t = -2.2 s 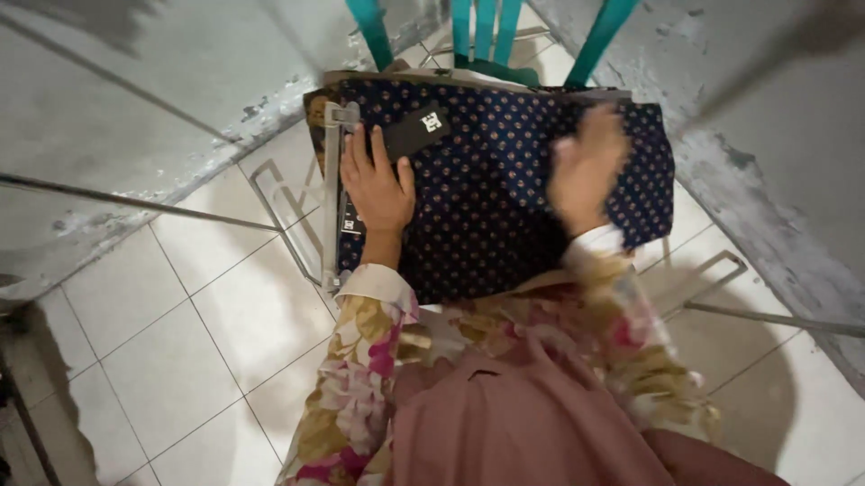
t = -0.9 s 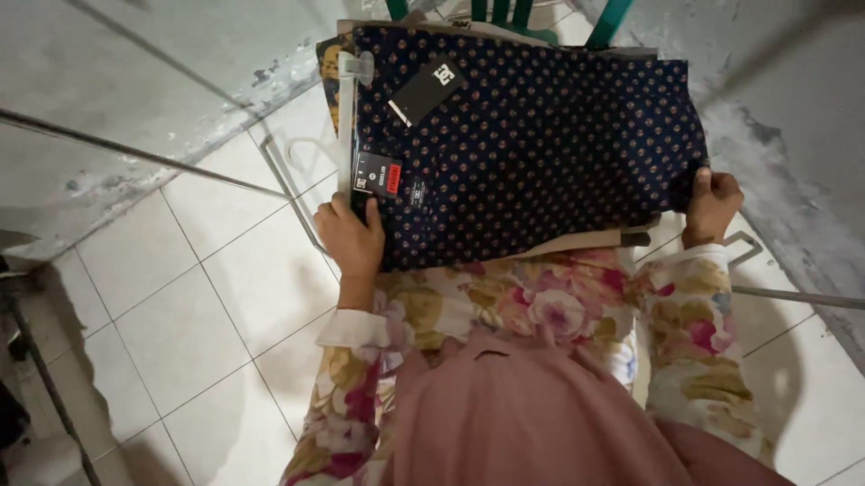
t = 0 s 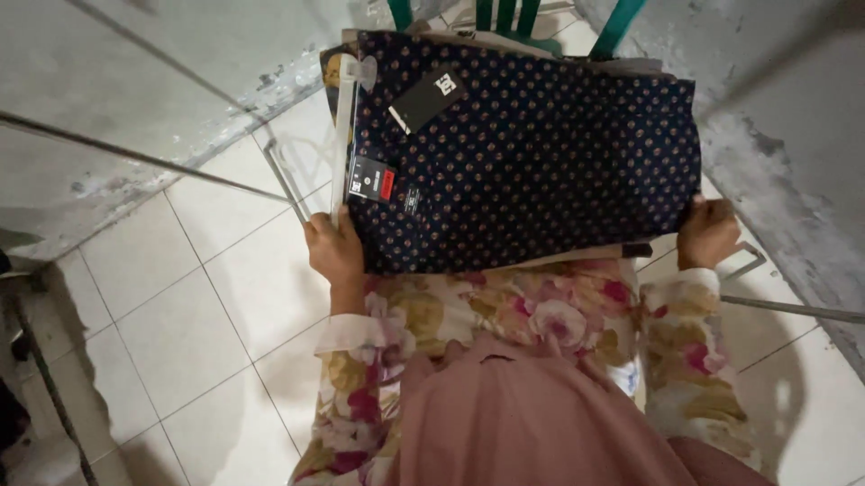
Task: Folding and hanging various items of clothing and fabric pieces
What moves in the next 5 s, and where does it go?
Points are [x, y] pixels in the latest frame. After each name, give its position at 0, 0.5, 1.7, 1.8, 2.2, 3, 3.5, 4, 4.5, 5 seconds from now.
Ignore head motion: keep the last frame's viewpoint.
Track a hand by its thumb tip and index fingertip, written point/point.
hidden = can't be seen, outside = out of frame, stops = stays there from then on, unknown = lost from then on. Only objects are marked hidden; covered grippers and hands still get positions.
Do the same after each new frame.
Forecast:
navy patterned shorts: [520, 153] [516, 150] [516, 150] [516, 150] [516, 150] [516, 150] [504, 146] [501, 146] [498, 167] [520, 193]
white clip hanger: [342, 151] [339, 162] [339, 162] [339, 162] [339, 162] [339, 162] [339, 161] [345, 157] [352, 150] [421, 167]
left hand: [342, 209]/[327, 219] [483, 219]/[473, 176] [436, 173]/[404, 133] [437, 174]/[402, 134] [437, 173]/[399, 137] [411, 190]/[391, 162] [341, 249]/[322, 244] [347, 244]/[331, 236] [356, 255]/[330, 235] [367, 270]/[353, 249]
right hand: [701, 195]/[702, 212] [483, 219]/[490, 183] [409, 116]/[408, 70] [412, 106]/[410, 67] [564, 94]/[570, 66] [646, 178]/[680, 158] [456, 209]/[466, 168] [509, 184]/[503, 152] [543, 126]/[558, 97] [504, 98]/[506, 25]

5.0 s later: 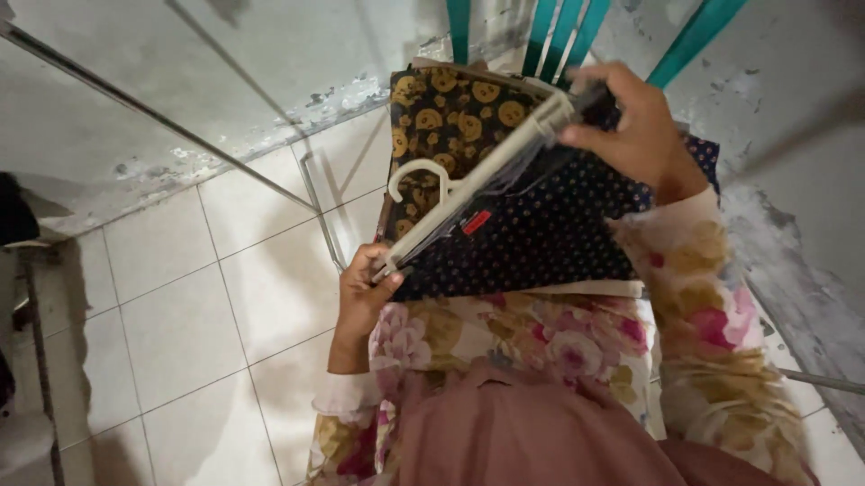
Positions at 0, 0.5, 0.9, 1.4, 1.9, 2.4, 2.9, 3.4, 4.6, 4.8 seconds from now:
navy patterned shorts: [561, 223] [561, 222] [530, 207] [501, 206] [480, 174] [471, 164] [521, 160] [535, 189] stops
white clip hanger: [470, 189] [479, 184] [410, 177] [384, 198] [398, 167] [401, 172] [399, 185] [385, 179] stops
left hand: [401, 278]/[392, 256] [400, 255]/[394, 240] [375, 244]/[361, 232] [441, 111]/[443, 115] [383, 256]/[362, 249] [394, 283]/[383, 266] [383, 273]/[378, 270] [453, 182]/[444, 149] [442, 182]/[417, 154] [408, 238]/[386, 209]
right hand: [559, 137]/[571, 76] [590, 129]/[593, 120] [477, 109]/[479, 90] [452, 106]/[459, 97] [440, 77]/[440, 55] [434, 69]/[452, 66] [414, 149]/[412, 98] [462, 138]/[476, 107] [553, 137]/[555, 108] [549, 165]/[578, 138]

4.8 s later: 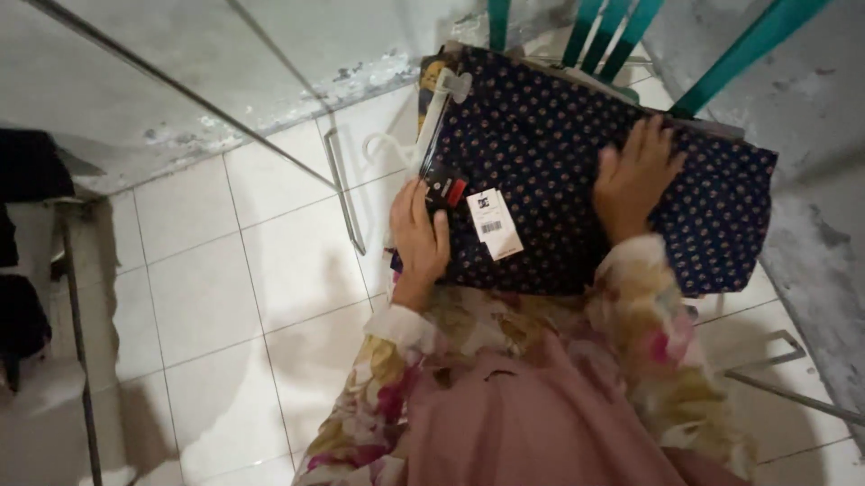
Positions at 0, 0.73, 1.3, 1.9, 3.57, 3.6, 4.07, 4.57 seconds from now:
navy patterned shorts: [574, 182] [574, 182] [612, 148] [590, 206] hidden hidden outside [849, 376]
white clip hanger: [423, 149] [424, 143] [427, 152] [474, 168] hidden hidden hidden hidden
left hand: [444, 212]/[424, 180] [435, 181]/[412, 154] [418, 243]/[386, 218] [415, 230]/[393, 213] [481, 177]/[457, 168] [480, 178]/[457, 168] [495, 186]/[481, 163] [486, 197]/[470, 175]
right hand: [603, 146]/[640, 118] [612, 162]/[644, 127] [469, 95]/[468, 54] [544, 148]/[548, 108] unknown

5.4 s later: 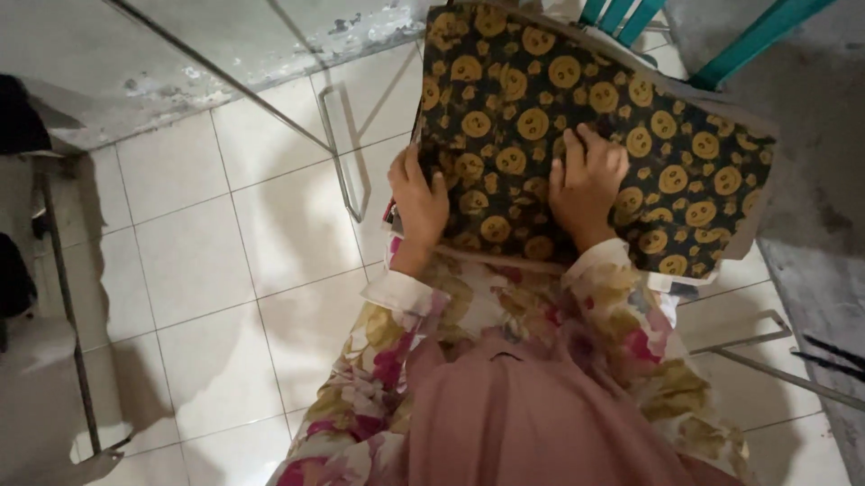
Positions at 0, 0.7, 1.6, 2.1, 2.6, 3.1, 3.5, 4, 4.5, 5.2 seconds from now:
left hand: [440, 174]/[419, 147] [426, 212]/[414, 200] [457, 204]/[454, 192] [445, 196]/[431, 173] [468, 178]/[449, 168] [449, 172]/[455, 172] [463, 206]/[455, 175] [482, 200]/[482, 185] [466, 223]/[467, 181] [476, 212]/[455, 153]
right hand: [555, 157]/[565, 128] [461, 256]/[468, 207] [494, 190]/[503, 203] [515, 148]/[532, 167] [509, 151]/[529, 166] [478, 203]/[497, 182] [494, 180]/[494, 185] [485, 205]/[497, 197] [484, 208]/[490, 205] [484, 212]/[489, 209]

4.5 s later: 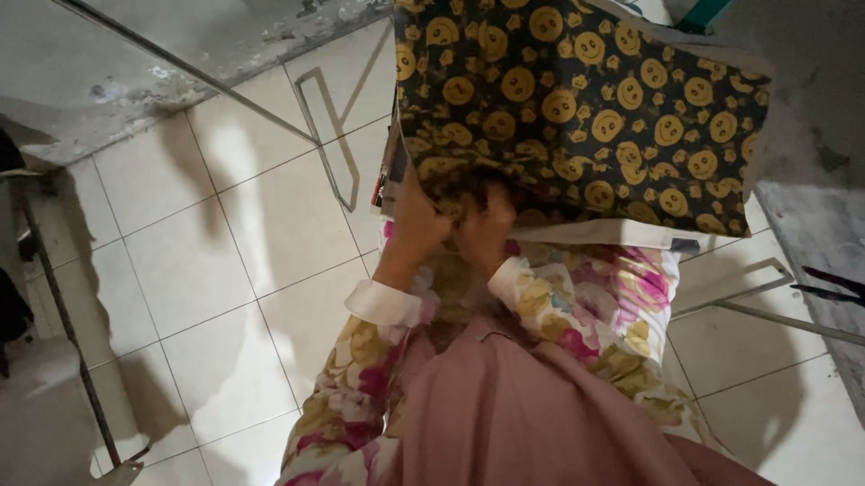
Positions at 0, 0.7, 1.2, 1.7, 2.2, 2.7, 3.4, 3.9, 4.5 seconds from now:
left hand: [449, 209]/[444, 166] [459, 196]/[430, 137] [461, 187]/[441, 159] [444, 158]/[437, 151] [440, 163]/[434, 157] [436, 193]/[430, 205] [477, 206]/[474, 200] [502, 191]/[497, 190] [502, 185]/[498, 189]
right hand: [468, 191]/[474, 187] [468, 196]/[473, 192] [460, 195]/[474, 201] [500, 182]/[513, 186] [500, 183]/[511, 177] [492, 184]/[510, 208] [496, 201]/[520, 211] [515, 197]/[530, 210] [520, 217]/[534, 216]

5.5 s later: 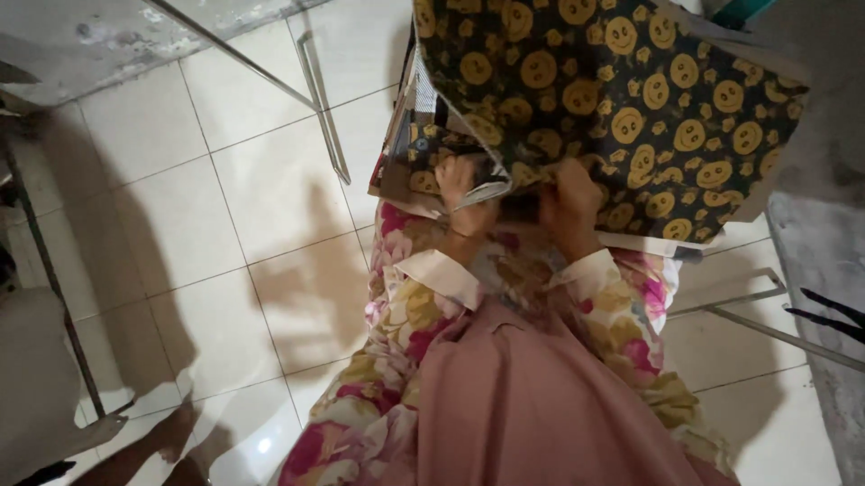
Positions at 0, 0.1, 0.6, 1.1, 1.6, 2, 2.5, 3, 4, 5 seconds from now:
black shorts with yellow smiley print: [601, 121] [600, 119] [599, 121] [607, 127] [596, 121] [602, 118] [600, 125] [592, 124] [596, 118] [592, 106]
left hand: [498, 177]/[485, 159] [493, 182]/[477, 178] [504, 169]/[486, 187] [492, 144]/[484, 140] [446, 141]/[450, 141] [439, 161]/[446, 161] [426, 169]/[424, 155] [421, 170]/[415, 164] [423, 172]/[403, 135] [451, 154]/[418, 137]
right hand: [544, 169]/[545, 179] [531, 174]/[534, 174] [509, 215]/[504, 195] [519, 160]/[521, 121] [521, 169]/[530, 147] [574, 179]/[564, 178] [557, 203]/[549, 203] [571, 206]/[563, 200] [583, 197]/[588, 174] [703, 196]/[726, 189]

